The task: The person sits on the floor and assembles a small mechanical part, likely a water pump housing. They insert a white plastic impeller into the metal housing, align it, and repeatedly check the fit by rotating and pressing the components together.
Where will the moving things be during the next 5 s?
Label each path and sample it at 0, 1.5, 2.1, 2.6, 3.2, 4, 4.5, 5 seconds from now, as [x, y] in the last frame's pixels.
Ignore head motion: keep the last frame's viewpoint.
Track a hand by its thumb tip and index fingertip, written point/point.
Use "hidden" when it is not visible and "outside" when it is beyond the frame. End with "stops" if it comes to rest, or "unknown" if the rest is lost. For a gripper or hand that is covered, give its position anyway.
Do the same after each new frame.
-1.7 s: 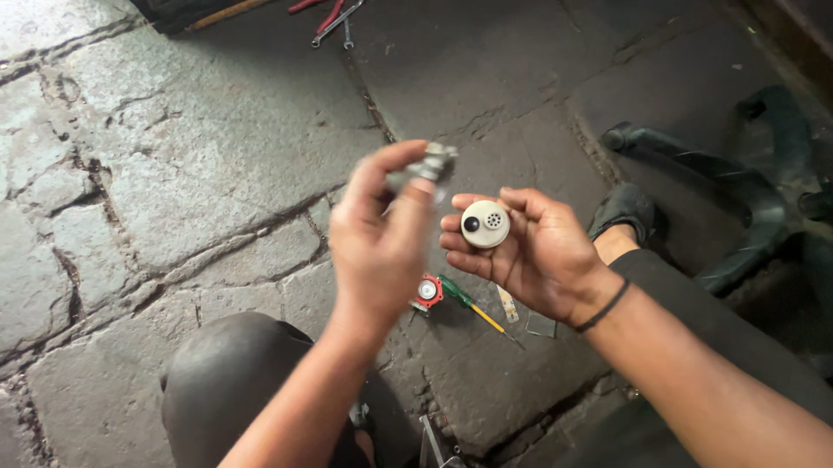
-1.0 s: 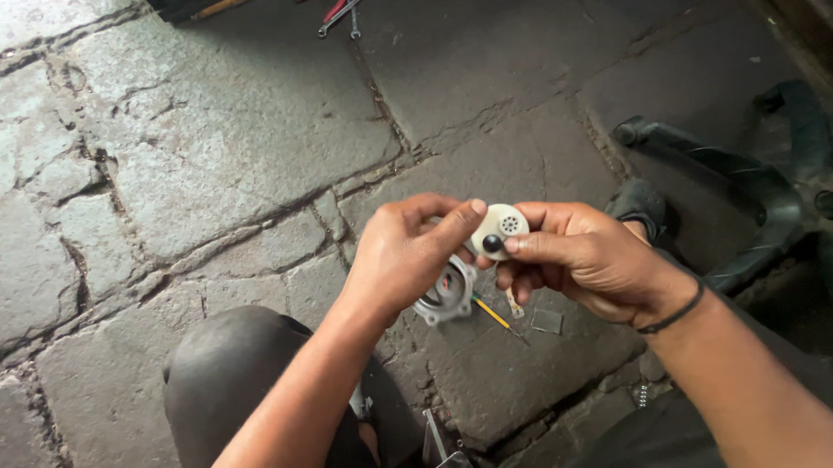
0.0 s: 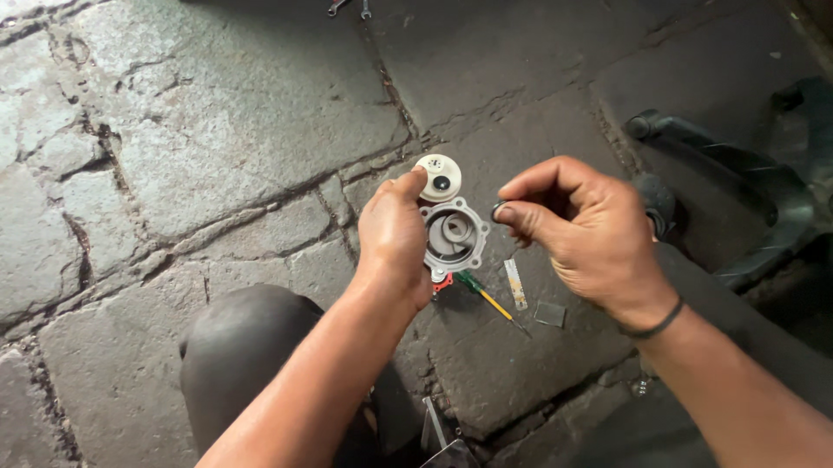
white plastic disc insert: [437, 178] [419, 163] [418, 161] [416, 159] [412, 156] [406, 155] [405, 164] [413, 157]
metal pump housing: [452, 235] [453, 210] [453, 209] [449, 208] stops
small black sealing ring: [500, 208] [447, 205] [448, 205] [450, 203] [446, 197] [440, 195] [442, 198] hidden
left hand: [416, 169]/[431, 179] [405, 157]/[417, 175] [403, 157]/[416, 174] [401, 155]/[412, 172] [396, 154]/[408, 168] [388, 154]/[403, 164] [388, 164]/[406, 173] [394, 154]/[409, 164]
right hand: [505, 208]/[504, 194] [469, 226]/[452, 199] [468, 229]/[455, 201] [477, 226]/[468, 196] [465, 234]/[457, 190] [469, 247]/[451, 196] [478, 248]/[445, 198] [472, 244]/[443, 191]

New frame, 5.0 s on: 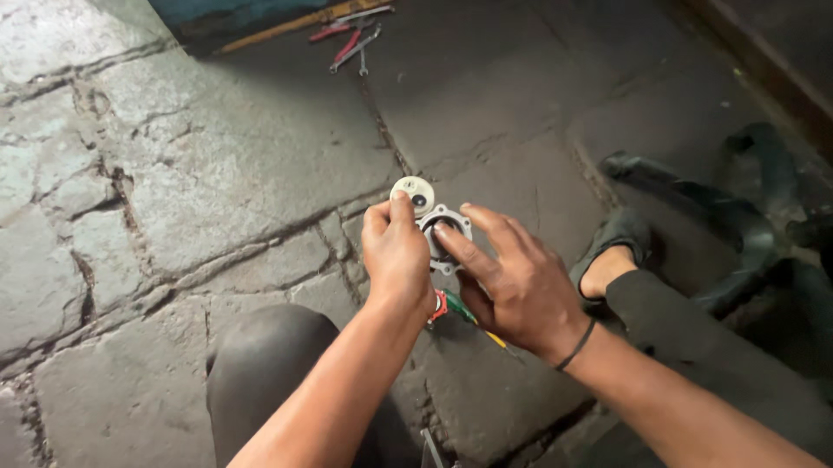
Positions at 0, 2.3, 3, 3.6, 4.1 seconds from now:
white plastic disc insert: [413, 196] hidden hidden [685, 196] [723, 351]
metal pump housing: [442, 238] hidden hidden [644, 223] [664, 374]
left hand: [396, 194]/[409, 202] [702, 300]/[695, 320] [769, 308]/[769, 338] [746, 299]/[746, 331] [712, 330]/[717, 355]
right hand: [468, 274]/[440, 226] [739, 380]/[753, 360] outside outside outside

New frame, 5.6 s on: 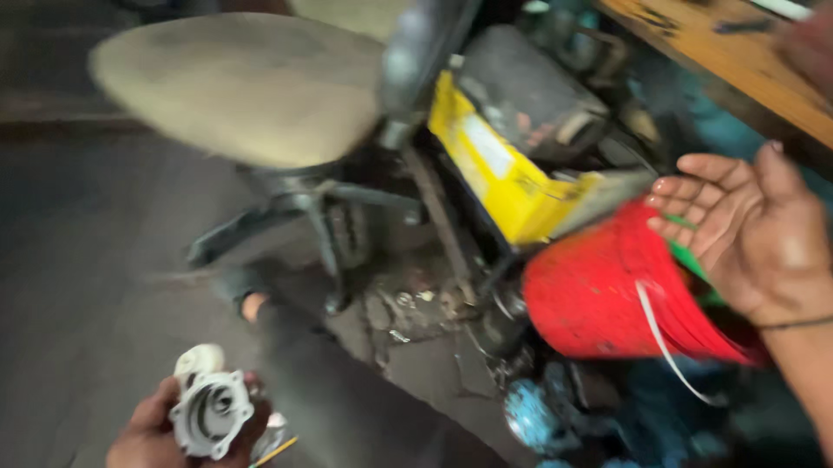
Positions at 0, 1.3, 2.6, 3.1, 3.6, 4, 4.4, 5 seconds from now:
white plastic disc insert: [199, 364] outside outside outside outside outside outside outside
metal pump housing: [211, 412] outside outside outside outside outside outside outside
small black sealing ring: [221, 400] outside outside hidden hidden hidden hidden outside
left hand: [172, 387]/[214, 363] outside outside outside outside outside outside outside
right hand: [767, 145]/[684, 175] outside outside outside outside outside outside outside

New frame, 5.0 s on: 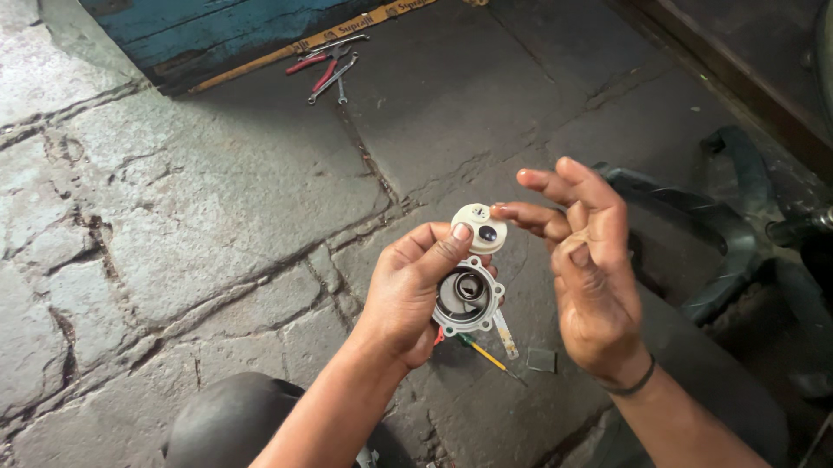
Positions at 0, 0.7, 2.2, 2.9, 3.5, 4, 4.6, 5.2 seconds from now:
white plastic disc insert: [479, 227] [486, 222] [471, 247] [466, 243] [464, 246] [462, 249] [480, 256] [476, 246]
metal pump housing: [465, 295] [468, 299] [451, 252] stops
left hand: [462, 226]/[471, 243] [456, 227]/[480, 242] [427, 248]/[430, 202] [426, 245]/[430, 201] [427, 243]/[432, 203] [426, 242]/[430, 198] [424, 242]/[427, 197] [434, 237]/[435, 203]
right hand: [578, 245]/[565, 162] [523, 229]/[507, 227] [473, 286]/[474, 258] [459, 282]/[465, 255] [464, 283]/[461, 240] [468, 306]/[463, 243] [495, 291]/[482, 240] [481, 272]/[482, 242]

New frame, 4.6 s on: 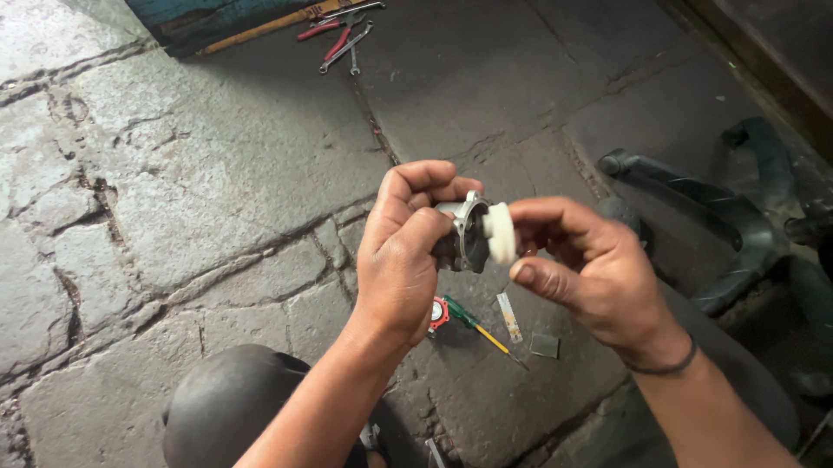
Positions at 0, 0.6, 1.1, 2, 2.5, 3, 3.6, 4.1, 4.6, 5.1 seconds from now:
white plastic disc insert: [501, 234] [497, 223] [489, 216] [461, 252] [461, 253] [460, 255] [466, 262] [473, 265] stops
metal pump housing: [463, 231] [469, 229] [474, 226] [459, 251] [457, 243] [460, 255] [464, 258] [474, 262] [470, 265] [466, 256]
left hand: [442, 218]/[447, 170] [452, 213]/[454, 177] [451, 214]/[452, 178] [444, 200]/[447, 202] [450, 212]/[445, 212] [449, 205]/[451, 209] [473, 222]/[480, 209] [476, 223]/[484, 211] [475, 222]/[482, 217] [472, 221]/[474, 220]
right hand: [516, 271]/[503, 218] [501, 251]/[503, 220] [490, 250]/[492, 225] [469, 276]/[465, 239] [463, 277]/[453, 240] [487, 281]/[501, 232] [499, 275]/[503, 219] [503, 264]/[502, 216] [502, 244]/[492, 227] [492, 238]/[487, 226]

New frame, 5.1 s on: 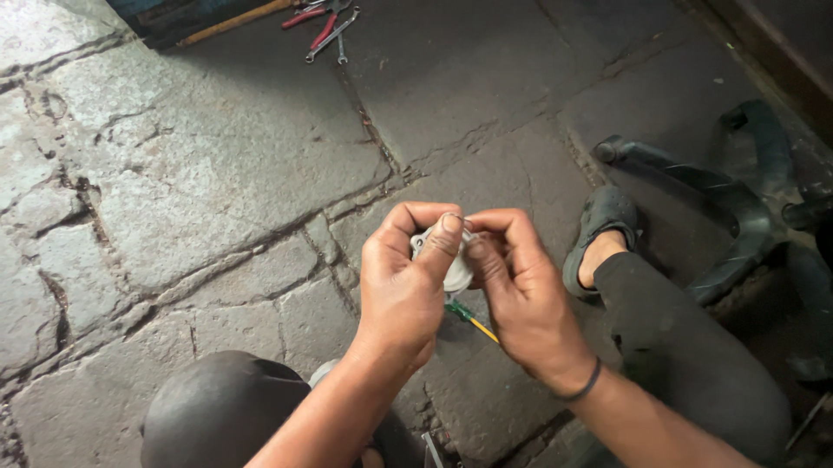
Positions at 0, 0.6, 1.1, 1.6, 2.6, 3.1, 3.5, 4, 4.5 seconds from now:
white plastic disc insert: [457, 269] [448, 238] [473, 242] [483, 232] [469, 233] [470, 241] [471, 248] [464, 267] [482, 274]
metal pump housing: [452, 257] [444, 247] [446, 242] [448, 245] [446, 241] [453, 249] [449, 258] [461, 268] [473, 264]
left hand: [456, 221]/[459, 220] [418, 218]/[448, 201] [457, 249]/[465, 202] [453, 249]/[456, 194] [468, 262]/[459, 194] [476, 278]/[474, 206] [472, 262]/[476, 218] [449, 247]/[473, 215] [480, 264]/[485, 220]
right hand: [477, 238]/[473, 226] [467, 275]/[471, 234] [483, 272]/[485, 265] [504, 259]/[498, 239] [484, 269]/[475, 244] [493, 270]/[484, 248] [489, 269]/[479, 254] [500, 247]/[472, 245] [502, 253]/[497, 235]

